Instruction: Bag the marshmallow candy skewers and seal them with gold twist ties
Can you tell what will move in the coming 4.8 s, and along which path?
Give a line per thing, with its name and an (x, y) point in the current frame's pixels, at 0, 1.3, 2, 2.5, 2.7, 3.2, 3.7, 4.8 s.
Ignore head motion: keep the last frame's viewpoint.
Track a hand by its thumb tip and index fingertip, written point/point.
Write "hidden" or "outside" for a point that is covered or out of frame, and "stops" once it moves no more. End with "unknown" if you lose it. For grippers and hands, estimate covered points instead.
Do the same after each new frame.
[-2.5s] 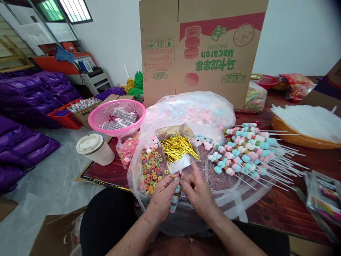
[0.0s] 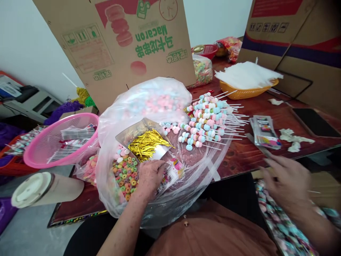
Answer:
pastel marshmallow skewer: hidden (183, 128) (180, 171) (165, 162) (157, 173) (145, 165) (143, 158) (158, 213)
clear printed candy bag: hidden (161, 180) (169, 174) (158, 162) (153, 172) (141, 163) (141, 155) (157, 216)

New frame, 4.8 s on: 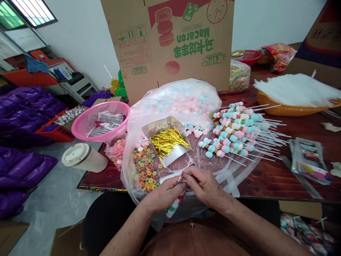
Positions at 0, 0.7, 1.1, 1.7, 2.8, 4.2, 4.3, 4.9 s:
pastel marshmallow skewer: (174, 205) (152, 194) (142, 189) (165, 191) (174, 166) hidden hidden hidden
clear printed candy bag: (173, 208) (151, 198) (141, 193) (164, 194) (174, 165) hidden hidden hidden
clear printed candy bag: hidden hidden hidden hidden hidden (184, 172) (188, 173) (184, 164)
gold twist tie: hidden hidden (159, 142) (169, 169) (174, 172) hidden hidden hidden
left hand: (187, 183)/(188, 189) (166, 189)/(171, 185) (143, 171)/(145, 172) (170, 169)/(171, 176) (153, 158)/(168, 159) (186, 165)/(183, 163) (186, 163)/(186, 164) (186, 164)/(186, 162)
right hand: (188, 174)/(185, 178) (171, 185)/(177, 194) (158, 144)/(159, 147) (170, 170)/(163, 155) (178, 179)/(180, 187) (296, 198)/(288, 188) (238, 174)/(232, 165) (192, 161)/(192, 168)

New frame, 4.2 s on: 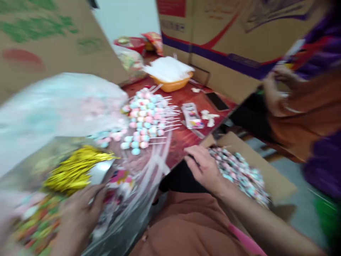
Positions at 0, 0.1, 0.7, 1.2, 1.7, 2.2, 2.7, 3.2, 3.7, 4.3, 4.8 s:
pastel marshmallow skewer: hidden hidden hidden hidden (137, 138) (138, 164) (133, 186) (124, 201) (117, 198) (103, 216) (90, 250)
clear printed candy bag: (113, 199) (114, 199) (96, 199) (109, 196) (97, 207) (92, 212) (106, 205) (121, 204) (115, 199) (103, 216) (90, 250)
left hand: (109, 191)/(109, 188) (104, 191)/(110, 189) (97, 197)/(102, 192) (111, 206)/(112, 207) (79, 214)/(91, 206) (73, 220)/(86, 214) (93, 210)/(102, 202) (139, 211)/(133, 196) (133, 213)/(115, 172) (118, 211)/(121, 214) (101, 223)/(114, 223)
right hand: (189, 157)/(185, 152) (148, 170)/(141, 165) (104, 189)/(107, 196) (111, 197)/(122, 200) (153, 142)/(151, 144) (163, 158)/(152, 159) (159, 171)/(152, 175) (138, 190)/(140, 194) (129, 192)/(132, 196) (111, 199)/(109, 190) (96, 218)/(107, 214)

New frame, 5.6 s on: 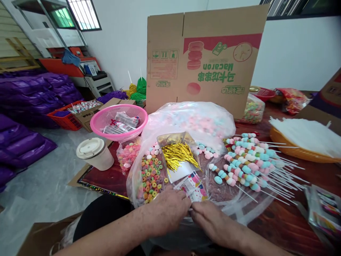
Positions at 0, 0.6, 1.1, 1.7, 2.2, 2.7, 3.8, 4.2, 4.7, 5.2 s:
pastel marshmallow skewer: (158, 215) (142, 192) (164, 193) (174, 205) (177, 216) (195, 174) hidden hidden hidden hidden
clear printed candy bag: (156, 217) (142, 193) (164, 197) (172, 210) (177, 222) (195, 172) hidden hidden hidden hidden
clear printed candy bag: hidden hidden hidden hidden hidden hidden (192, 193) (195, 192) (206, 184) (199, 194)
gold twist tie: hidden (174, 154) (178, 166) (174, 184) (183, 193) (196, 186) hidden hidden hidden hidden
left hand: (186, 215)/(188, 211) (155, 178)/(155, 178) (173, 174)/(173, 175) (180, 189)/(182, 192) (186, 190)/(178, 180) (169, 173)/(185, 188) (189, 178)/(188, 181) (195, 183)/(194, 179) (206, 196)/(201, 190) (189, 184)/(192, 184)
right hand: (192, 215)/(196, 226) (175, 156)/(175, 161) (182, 170)/(184, 176) (181, 189)/(178, 188) (188, 194)/(188, 203) (196, 192)/(197, 205) (304, 245)/(307, 235) (200, 181)/(199, 186) (212, 189)/(214, 201) (243, 186)/(240, 188)

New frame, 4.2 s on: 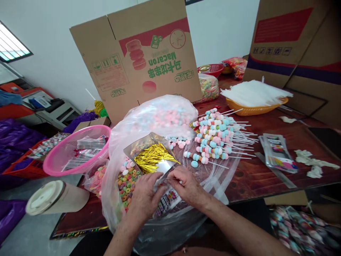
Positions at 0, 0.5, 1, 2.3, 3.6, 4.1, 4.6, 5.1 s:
pastel marshmallow skewer: (196, 157) (196, 157) (196, 157) (192, 187) (192, 196) (188, 195) stops
clear printed candy bag: (166, 192) (175, 180) (170, 192) (175, 197) (173, 204) (170, 214) (183, 197) (185, 196)
left hand: (164, 184)/(165, 180) (178, 191)/(174, 186) (158, 187)/(163, 185) (186, 223)/(184, 208) (193, 221)/(203, 176) (203, 212)/(212, 178) (197, 208)/(190, 195) (195, 215)/(191, 186)
right hand: (167, 179)/(168, 184) (179, 183)/(184, 192) (212, 162)/(211, 165) (216, 177)/(208, 176) (219, 193)/(213, 196) (209, 199)/(209, 206) (202, 192)/(203, 194) (202, 186)/(214, 195)

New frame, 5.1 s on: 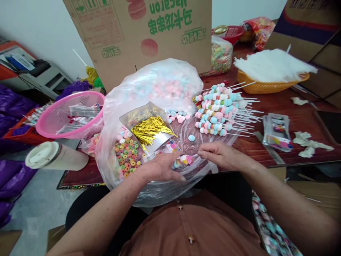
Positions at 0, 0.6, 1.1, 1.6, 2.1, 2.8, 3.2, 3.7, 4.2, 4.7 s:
pastel marshmallow skewer: (178, 163) (180, 169) (172, 171) (160, 186) (156, 192) (130, 180) (118, 175) (142, 173) (144, 180) (147, 179)
clear printed candy bag: (177, 164) (180, 169) (171, 173) (158, 188) (155, 195) (129, 183) (118, 177) (142, 176) (143, 185) (146, 185)
gold twist tie: hidden hidden hidden hidden hidden hidden (143, 124) (143, 154) (145, 159) (149, 159)
left hand: (185, 179)/(184, 156) (188, 189)/(190, 175) (183, 157)/(182, 167) (178, 171)/(175, 178) (173, 172)/(170, 179) (147, 175)/(154, 171) (123, 157)/(128, 158) (145, 156)/(150, 160) (149, 162)/(151, 171) (147, 158)/(143, 151)
right hand: (196, 154)/(206, 163) (202, 164)/(202, 170) (192, 153)/(189, 151) (175, 166)/(178, 172) (174, 172)/(162, 165) (149, 168)/(155, 176) (145, 126)/(146, 131) (147, 155)/(138, 142) (150, 161)/(149, 161) (152, 158)/(154, 166)

